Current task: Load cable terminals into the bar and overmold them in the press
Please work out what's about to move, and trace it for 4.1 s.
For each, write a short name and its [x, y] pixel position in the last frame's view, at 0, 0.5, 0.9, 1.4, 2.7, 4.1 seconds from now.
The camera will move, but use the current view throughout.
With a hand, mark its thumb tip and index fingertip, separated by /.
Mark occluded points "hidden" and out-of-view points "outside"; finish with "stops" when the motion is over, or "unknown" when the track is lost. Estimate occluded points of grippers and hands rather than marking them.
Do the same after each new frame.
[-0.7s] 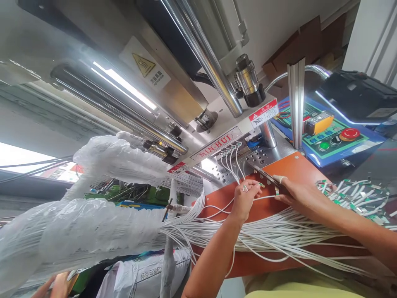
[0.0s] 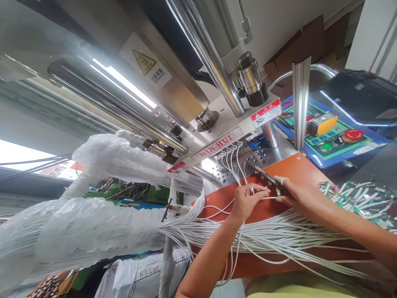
left hand: [270, 191]/[268, 190] [270, 192]/[275, 189] [270, 193]/[275, 190] [268, 193]/[274, 189] [269, 189]/[271, 188] [259, 187]/[267, 183]

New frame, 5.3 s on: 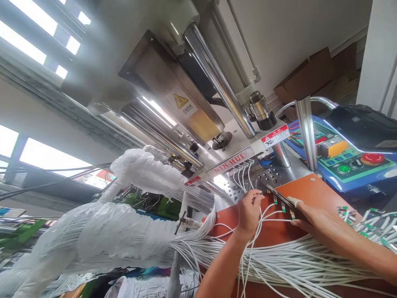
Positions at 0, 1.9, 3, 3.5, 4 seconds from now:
metal terminal holder bar: [285, 201] [293, 204] [309, 205] [295, 198] [295, 198]
metal terminal holder bar: [243, 166] [243, 166] [243, 166] [238, 171] [238, 172]
bunch of white cables: [243, 179] [243, 179] [243, 179] [251, 197] [256, 192]
bunch of white cables: [259, 220] [266, 222] [273, 234] [276, 221] [276, 221]
left hand: [260, 197]/[263, 195] [274, 200]/[276, 184] [273, 198]/[270, 189] [239, 175]/[241, 180] [243, 171]/[249, 175]
right hand: [295, 218]/[289, 206] [302, 219]/[300, 212] [317, 221]/[312, 199] [247, 170]/[247, 160] unknown

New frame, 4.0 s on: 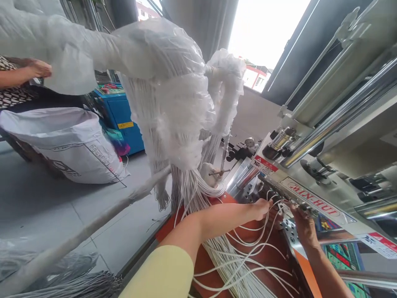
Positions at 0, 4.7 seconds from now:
metal terminal holder bar: [280, 199] [302, 253]
left hand: [278, 201]/[278, 209] [255, 173]/[246, 174]

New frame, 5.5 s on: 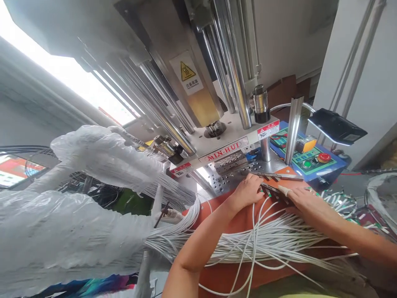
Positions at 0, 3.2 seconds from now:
metal terminal holder bar: [277, 193] [227, 161]
bunch of white cables: [259, 215] [233, 187]
left hand: [262, 192]/[264, 184] [221, 171]/[220, 165]
right hand: [288, 204]/[281, 193] [231, 165]/[229, 165]

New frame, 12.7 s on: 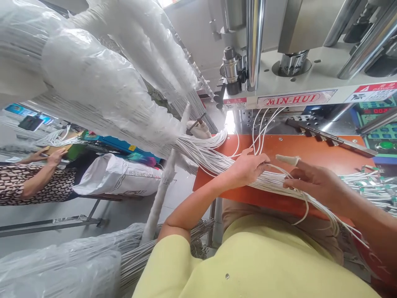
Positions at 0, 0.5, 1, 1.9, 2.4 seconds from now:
bunch of white cables: [287, 174] [303, 190] [308, 201] [301, 188] [287, 187]
left hand: [271, 166]/[268, 168] [270, 179]/[263, 182] [273, 208]/[272, 197] [330, 179]/[321, 190] [322, 162]/[309, 169]

